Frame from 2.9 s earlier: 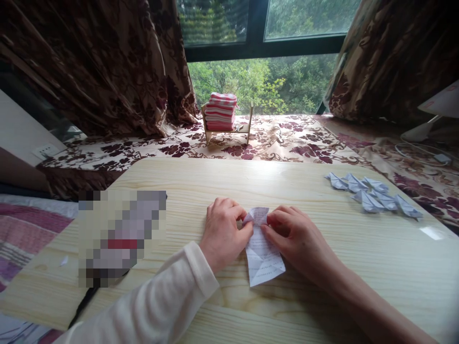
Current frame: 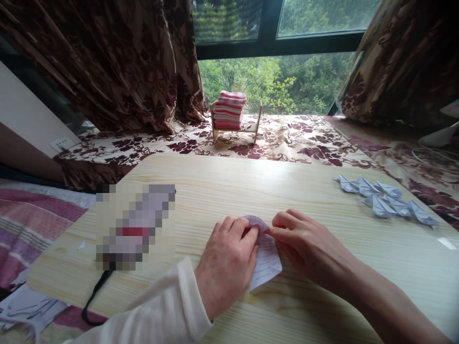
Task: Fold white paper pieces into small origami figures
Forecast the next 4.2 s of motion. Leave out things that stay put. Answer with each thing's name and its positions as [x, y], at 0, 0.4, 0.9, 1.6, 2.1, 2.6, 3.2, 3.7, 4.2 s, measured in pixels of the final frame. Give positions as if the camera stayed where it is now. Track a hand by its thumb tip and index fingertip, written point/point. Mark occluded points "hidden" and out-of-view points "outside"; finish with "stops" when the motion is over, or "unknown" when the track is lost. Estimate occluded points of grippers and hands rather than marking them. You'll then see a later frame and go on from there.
left hand: [257, 244]/[263, 231] [257, 243]/[262, 232] [256, 245]/[261, 238] [257, 248]/[263, 238] [243, 223]/[247, 219] [249, 222]/[248, 229] [252, 230]/[257, 230] [252, 229]/[257, 230] [249, 229]/[254, 232]
right hand: [278, 236]/[273, 249] [279, 235]/[273, 248] [277, 234]/[269, 246] [277, 238]/[271, 250] [278, 239]/[266, 246] [278, 238]/[261, 242] [276, 237]/[263, 243] [276, 236]/[262, 242] [266, 240]/[268, 244]

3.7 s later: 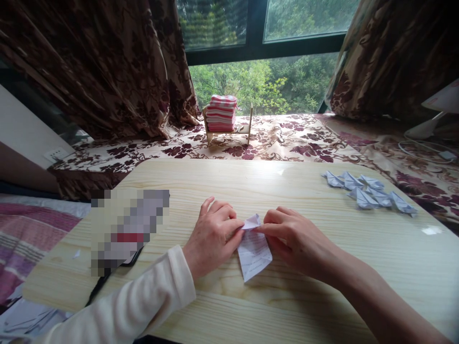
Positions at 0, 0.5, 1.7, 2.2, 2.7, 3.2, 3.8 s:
white lined paper piece: [253, 249] [247, 249] [247, 236] [248, 245] [246, 243] [248, 246] [250, 248]
left hand: [242, 228]/[247, 229] [240, 228]/[244, 230] [234, 214]/[236, 220] [238, 225]/[237, 230] [242, 217]/[236, 223] [236, 223]/[239, 226] [238, 225]/[241, 229]
right hand: [266, 233]/[253, 240] [255, 237]/[258, 241] [261, 219]/[260, 227] [256, 228]/[255, 234] [256, 227]/[250, 232] [256, 228]/[251, 232] [255, 228]/[245, 231]

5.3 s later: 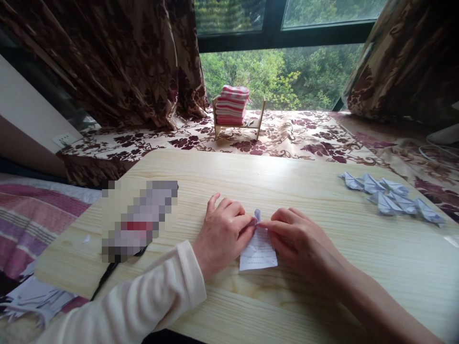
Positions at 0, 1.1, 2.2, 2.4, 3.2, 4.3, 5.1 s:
right hand: [271, 232]/[254, 228] [270, 231]/[257, 231] [271, 231]/[257, 230] [272, 230]/[260, 233] [264, 231]/[263, 233] [262, 224]/[264, 233] [262, 223]/[264, 232]

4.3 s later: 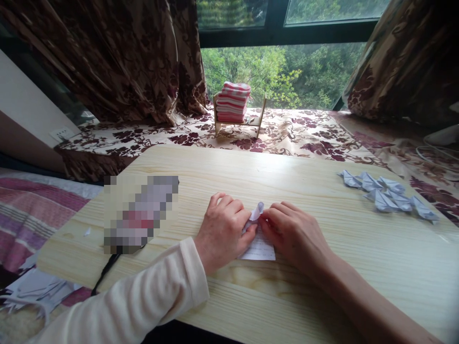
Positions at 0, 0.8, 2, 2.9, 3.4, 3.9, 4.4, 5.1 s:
left hand: [255, 222]/[251, 221] [253, 216]/[250, 220] [256, 216]/[251, 220] [254, 216]/[254, 217] [251, 218]/[255, 220] [240, 222]/[253, 221] [248, 224]/[253, 221] [250, 223]/[252, 217]
right hand: [262, 218]/[264, 227] [263, 217]/[264, 226] [260, 216]/[269, 226] [264, 222]/[262, 228] [265, 222]/[267, 233] [269, 228]/[269, 234] [271, 229]/[265, 232] [279, 236]/[263, 241]

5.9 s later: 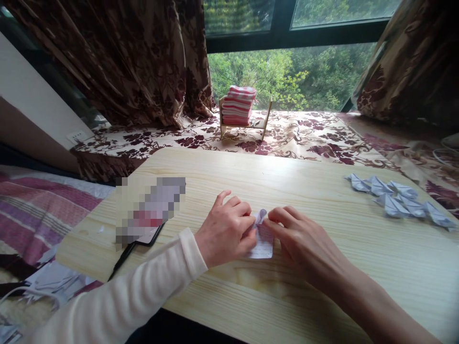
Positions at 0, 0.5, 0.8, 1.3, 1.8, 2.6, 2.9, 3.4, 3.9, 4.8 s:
white lined paper piece: [262, 238] [262, 238] [263, 238] [263, 239] [262, 236] [257, 226] [256, 227] [256, 225] stops
left hand: [255, 229]/[255, 228] [259, 221]/[255, 229] [260, 222]/[254, 229] [259, 222]/[254, 229] [266, 226]/[254, 225] [261, 219]/[256, 224] [259, 219]/[257, 223] [259, 219]/[256, 223] stops
right hand: [285, 233]/[264, 233] [286, 234]/[259, 228] [279, 230]/[266, 226] [285, 237]/[268, 227] [288, 215]/[264, 203] [291, 221]/[267, 208] [290, 221]/[264, 212] [283, 223]/[259, 211] [279, 225]/[255, 218] [277, 228]/[254, 220]

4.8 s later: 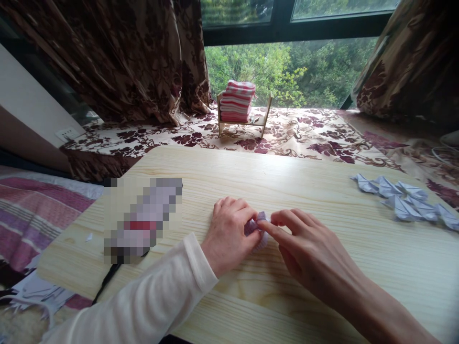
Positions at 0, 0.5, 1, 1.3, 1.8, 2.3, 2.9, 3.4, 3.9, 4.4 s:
white lined paper piece: [259, 230] [260, 232] [258, 233] [258, 232] [258, 232] [257, 240] [260, 242] [259, 248] [261, 241] [262, 253]
left hand: [260, 228]/[260, 227] [261, 226]/[256, 229] [259, 227]/[257, 227] [261, 226]/[257, 227] [258, 228]/[257, 227] [255, 224]/[259, 231] [259, 224]/[258, 232] [260, 236]/[263, 238] [263, 238]/[261, 238] [265, 239]/[262, 239]
right hand: [284, 236]/[258, 227] [288, 231]/[266, 224] [286, 233]/[263, 229] [284, 234]/[257, 226] [276, 232]/[260, 222] [273, 228]/[260, 227] [281, 241]/[272, 251] [295, 238]/[273, 239] [278, 239]/[269, 246] [294, 241]/[272, 233]

